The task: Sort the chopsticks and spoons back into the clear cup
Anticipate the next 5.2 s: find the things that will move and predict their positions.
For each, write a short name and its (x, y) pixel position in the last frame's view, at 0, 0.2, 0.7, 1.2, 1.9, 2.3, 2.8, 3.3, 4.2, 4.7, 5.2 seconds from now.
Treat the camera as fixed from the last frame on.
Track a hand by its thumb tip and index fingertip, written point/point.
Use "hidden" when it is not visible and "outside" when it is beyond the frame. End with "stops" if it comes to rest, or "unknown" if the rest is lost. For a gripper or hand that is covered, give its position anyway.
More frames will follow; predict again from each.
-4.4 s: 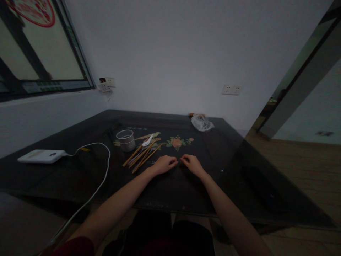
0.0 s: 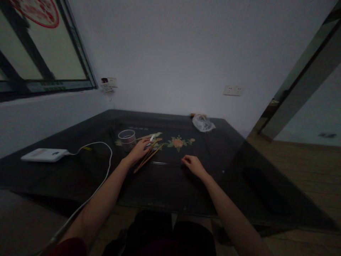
bunch of chopsticks and spoons: (146, 155) (147, 155) (146, 155) (146, 156) (149, 157) (152, 158) (168, 160) (185, 165) (188, 169) (188, 167) (186, 166)
left hand: (151, 147)/(153, 143) (152, 149)/(153, 145) (151, 150)/(152, 145) (152, 151)/(152, 143) (153, 152)/(152, 143) (156, 154)/(156, 144) (170, 157)/(170, 147) (187, 158)/(185, 149) (190, 160)/(186, 149) (186, 163)/(185, 151) (179, 160)/(180, 152)
right hand: (182, 160)/(183, 164) (182, 160)/(183, 164) (182, 160)/(182, 164) (182, 160)/(182, 164) (182, 160)/(182, 164) (182, 161)/(182, 164) (183, 160)/(183, 163) (190, 158)/(189, 158) (191, 158)/(189, 155) stops

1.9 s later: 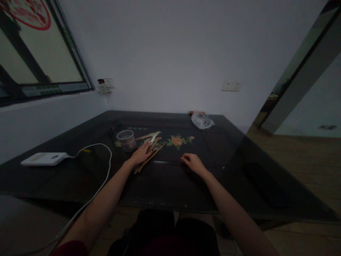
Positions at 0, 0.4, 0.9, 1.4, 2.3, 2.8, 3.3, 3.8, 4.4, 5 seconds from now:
bunch of chopsticks and spoons: (148, 156) (151, 157) (167, 158) (184, 163) (187, 167) (187, 165) (185, 164) stops
left hand: (153, 151)/(152, 143) (156, 153)/(155, 143) (170, 155)/(169, 145) (187, 156)/(184, 147) (190, 157)/(185, 147) (186, 160)/(185, 149) (178, 158)/(179, 150) (178, 159)/(180, 155) (142, 134)/(143, 130) (119, 143)/(118, 139)
right hand: (182, 158)/(182, 162) (182, 159)/(182, 162) (183, 158)/(182, 161) (189, 155)/(188, 155) (190, 155)/(188, 153) (190, 155)/(190, 152) (191, 154)/(191, 152) (191, 155)/(191, 151) (184, 151)/(182, 147) (134, 150)/(138, 140)

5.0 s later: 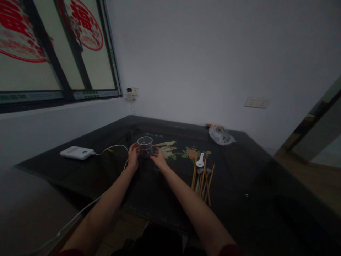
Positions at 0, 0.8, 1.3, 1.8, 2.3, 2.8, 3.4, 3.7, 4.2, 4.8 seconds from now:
clear plastic cup: (145, 147) (156, 149) (190, 159) (192, 160) (192, 161) (193, 161) (195, 163) (199, 162) stops
bunch of chopsticks and spoons: (202, 180) (202, 180) (202, 180) (202, 180) (205, 188) (212, 187) (215, 188) (217, 189) (225, 191) (225, 191)
left hand: (138, 148)/(137, 144) (151, 152)/(151, 147) (180, 157)/(182, 154) (183, 162)/(183, 154) (183, 166)/(183, 155) (183, 167)/(183, 155) (183, 166)/(183, 155) (182, 164)/(183, 154) (192, 164)/(195, 158) (201, 182)/(196, 183)
right hand: (150, 157)/(155, 147) (156, 159)/(160, 146) (189, 169)/(190, 154) (196, 168)/(194, 157) (192, 173)/(194, 163) (198, 173)/(200, 164) (197, 174)/(198, 162) (196, 173)/(199, 161) (212, 167)/(214, 164) (203, 169)/(204, 170)

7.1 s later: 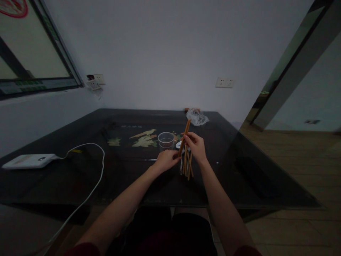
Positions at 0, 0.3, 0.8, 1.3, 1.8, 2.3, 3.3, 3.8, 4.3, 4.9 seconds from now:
pair of wooden chopsticks: (184, 138) (182, 139) (181, 143) (179, 142) (179, 143) (180, 143) (189, 132) (172, 124) (170, 129) (170, 129)
left hand: (180, 158)/(178, 158) (180, 158)/(178, 159) (172, 146)/(171, 148) unknown
right hand: (184, 136)/(182, 135) (181, 139)/(179, 138) (179, 141)/(179, 141) (179, 141)/(178, 140) (178, 142)/(178, 139) (179, 141)/(178, 141) (191, 128)/(191, 129) (173, 119)/(173, 120) (169, 127)/(170, 128) (169, 127)/(170, 129)

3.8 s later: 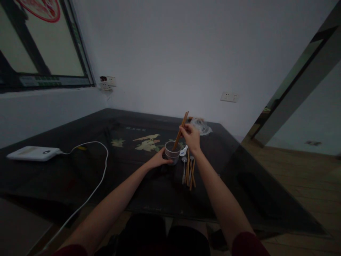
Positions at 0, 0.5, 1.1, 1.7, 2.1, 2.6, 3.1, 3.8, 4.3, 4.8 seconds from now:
pair of wooden chopsticks: (180, 132) (176, 136) stops
right hand: (180, 127)/(181, 128) (175, 134)/(176, 135) (174, 134)/(175, 136) (173, 134)/(174, 135) (174, 133)/(175, 134) (174, 134)/(174, 134) (174, 134)/(175, 134) (194, 147)/(193, 150) (195, 151)/(194, 154) (196, 152)/(195, 155)

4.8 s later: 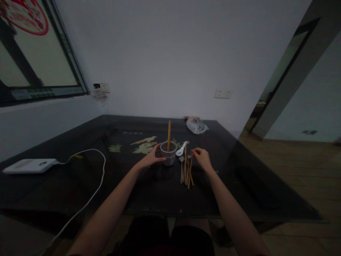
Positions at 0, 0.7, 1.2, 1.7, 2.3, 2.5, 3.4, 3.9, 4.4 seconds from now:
left hand: (166, 159)/(164, 144) (156, 142)/(155, 137) (196, 165)/(195, 166) (188, 163)/(185, 161) (191, 163)/(184, 162) (192, 162)/(184, 164) (186, 165)/(183, 164) stops
right hand: (192, 150)/(191, 154) (192, 152)/(191, 155) (192, 156)/(192, 158) (189, 160)/(191, 166) (189, 155)/(190, 166) (188, 155)/(189, 167) (189, 160)/(190, 166) (191, 163)/(191, 163) (196, 161)/(193, 161)

